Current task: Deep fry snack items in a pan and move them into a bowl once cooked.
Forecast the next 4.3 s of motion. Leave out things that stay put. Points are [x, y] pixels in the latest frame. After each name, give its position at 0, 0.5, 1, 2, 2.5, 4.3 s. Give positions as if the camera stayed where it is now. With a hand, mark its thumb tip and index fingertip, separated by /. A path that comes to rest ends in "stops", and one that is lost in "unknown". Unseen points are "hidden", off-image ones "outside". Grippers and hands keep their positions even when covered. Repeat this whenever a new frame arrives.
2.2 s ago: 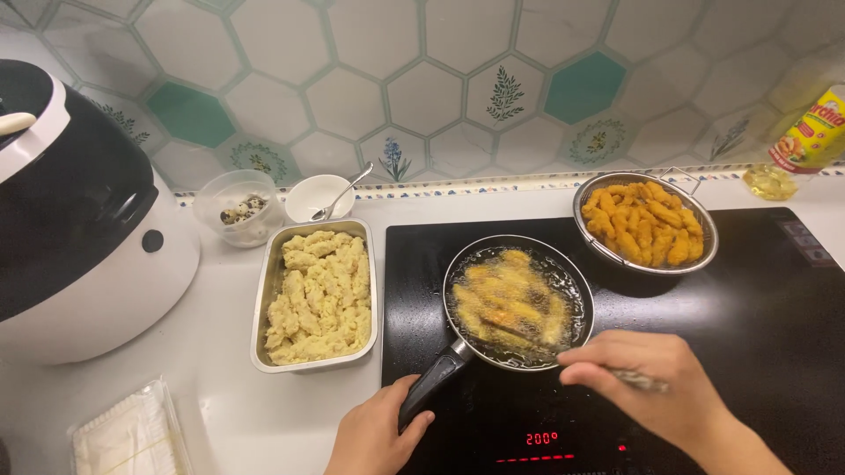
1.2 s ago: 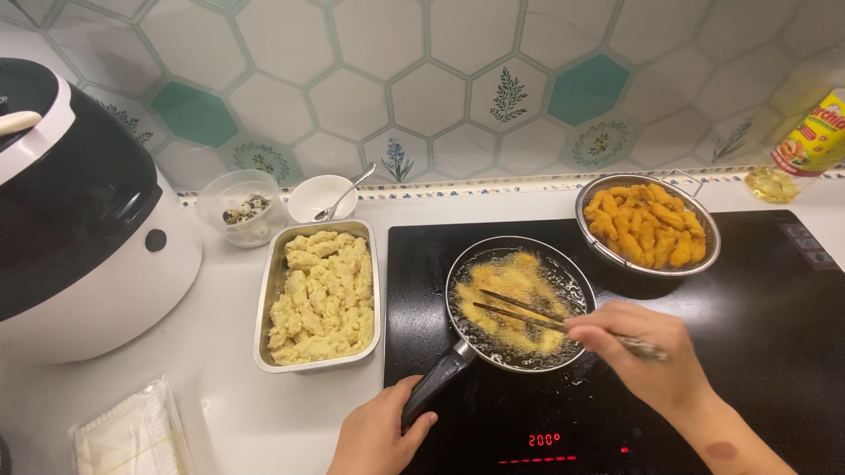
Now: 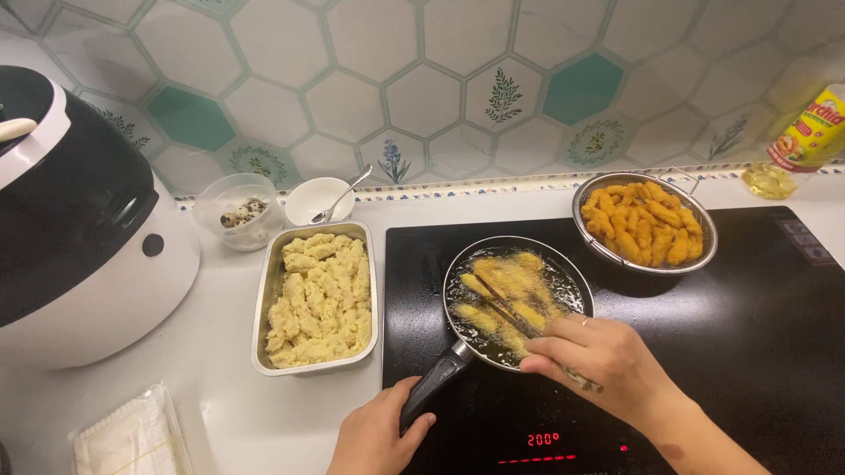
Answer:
pair of dark chopsticks: [533, 334] [560, 313] [560, 287] [609, 283] [626, 298] [797, 230]
golden battered snack piece: hidden hidden hidden [496, 266] [501, 287] [667, 205]
left hand: [429, 420]/[416, 375] [429, 419]/[417, 375] [430, 420]/[418, 377] [432, 420]/[419, 377] [431, 420]/[421, 373] [421, 395]/[420, 371]
right hand: [527, 366]/[534, 351] [576, 314]/[569, 310] [567, 295]/[562, 284] [677, 257]/[643, 274] [711, 271]/[673, 295] outside/[816, 222]

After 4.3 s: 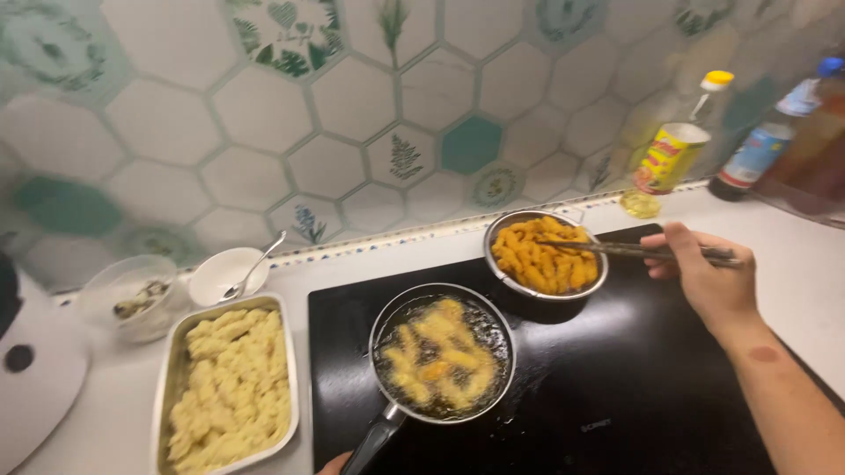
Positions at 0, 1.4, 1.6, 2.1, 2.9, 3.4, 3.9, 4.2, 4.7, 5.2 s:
pair of dark chopsticks: [636, 251] [532, 339] [530, 348] [548, 359] [529, 352] [516, 368] [474, 359] [489, 339] [497, 342] [494, 347]
golden battered snack piece: hidden [421, 345] [424, 359] [414, 365] hidden hidden hidden hidden hidden hidden
left hand: [362, 468]/[358, 441] outside/[343, 458] stops
right hand: [665, 230]/[648, 242] [582, 312]/[560, 329] [570, 322]/[551, 337] [558, 337]/[552, 344] [557, 333]/[543, 341] [536, 356]/[523, 355] [477, 373]/[471, 357] [504, 336]/[496, 334] [514, 329]/[503, 329] [488, 357]/[485, 347]

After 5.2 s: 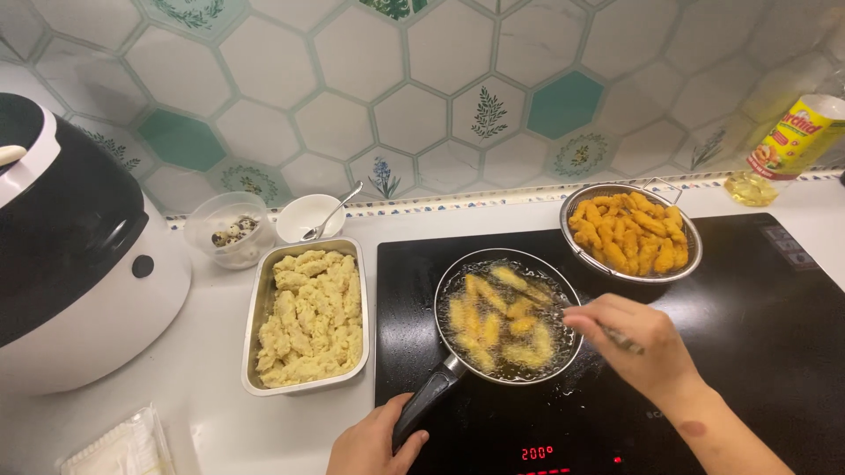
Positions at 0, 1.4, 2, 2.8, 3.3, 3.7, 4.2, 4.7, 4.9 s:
pair of dark chopsticks: [581, 317] [549, 334] [537, 333] [560, 320] [547, 319] [564, 347] [547, 358] [607, 366] [598, 347]
right hand: [574, 326]/[570, 315] [552, 349]/[546, 334] [535, 342]/[531, 331] [570, 319]/[559, 315] [558, 322]/[550, 315] [566, 354]/[562, 344] [553, 376]/[559, 367] [615, 344]/[618, 357] [613, 342]/[609, 345]

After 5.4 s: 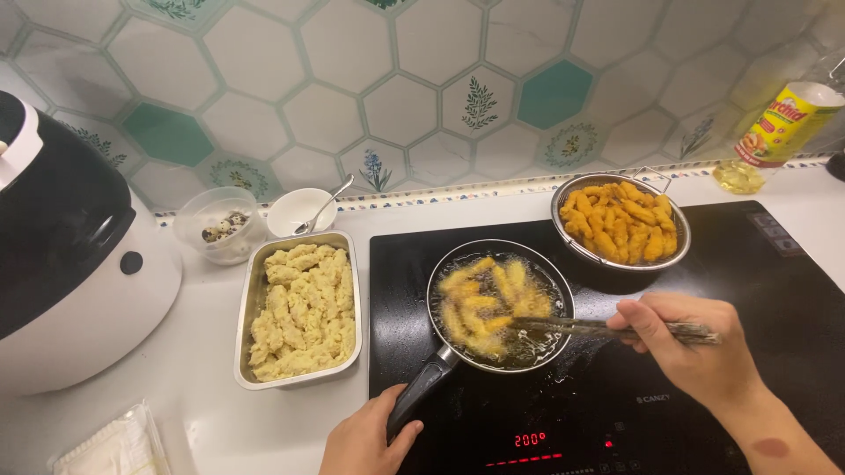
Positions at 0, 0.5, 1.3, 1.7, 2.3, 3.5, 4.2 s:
pair of dark chopsticks: [610, 329] [617, 307] [596, 314] [624, 296] [624, 292] [589, 274] [612, 286]
golden battered snack piece: hidden hidden hidden hidden hidden [485, 285] [502, 280]
right hand: [625, 307]/[618, 317] [629, 292]/[624, 297] [586, 320]/[583, 306] [670, 270]/[644, 286] [654, 262]/[635, 279] [635, 247]/[607, 266] [683, 264]/[644, 283]

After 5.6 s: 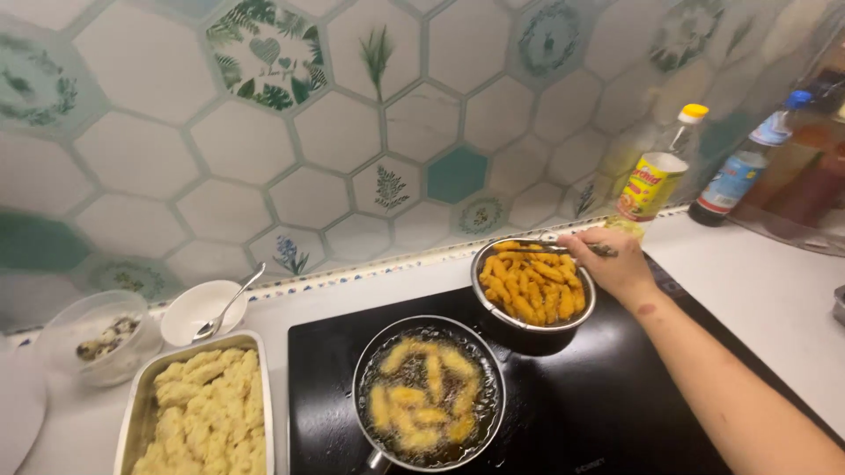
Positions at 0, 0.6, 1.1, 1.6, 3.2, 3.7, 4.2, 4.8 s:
pair of dark chopsticks: [560, 247] [511, 394] [506, 392] [513, 373] [536, 366] [601, 318] [603, 354] [527, 414]
pale battered snack piece: hidden hidden hidden hidden [420, 361] [403, 371] hidden hidden
right hand: [574, 237]/[572, 239] [529, 376]/[525, 388] [510, 396]/[503, 387] [517, 380]/[507, 365] [604, 328]/[574, 354] [623, 309]/[611, 316] [620, 333]/[603, 344] [536, 414]/[531, 409]

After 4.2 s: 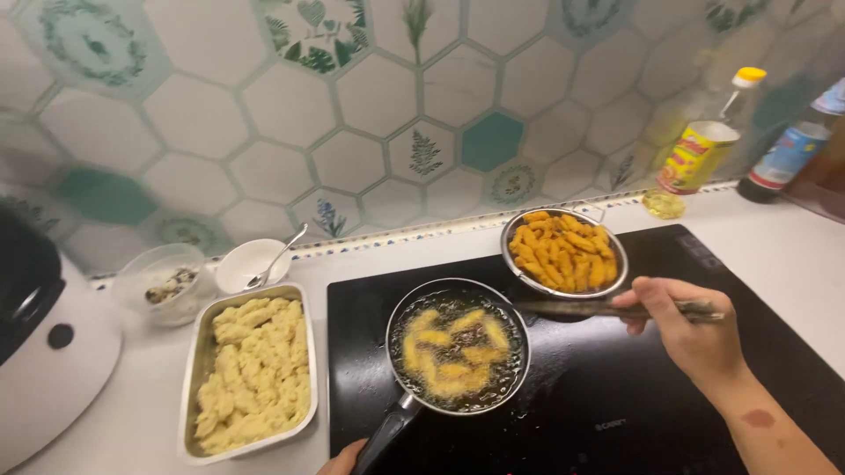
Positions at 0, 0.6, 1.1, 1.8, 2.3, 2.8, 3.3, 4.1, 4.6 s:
pair of dark chopsticks: [618, 309] [540, 358] [514, 377] [518, 376] [493, 363] [494, 364] [508, 355] [521, 336] [516, 333]
right hand: [637, 289]/[619, 299] [549, 358]/[545, 354] [521, 389]/[515, 374] [527, 370]/[521, 366] [497, 368]/[495, 359] [498, 370]/[492, 360] [528, 341]/[513, 340] [555, 307]/[535, 321] [501, 341]/[496, 326]

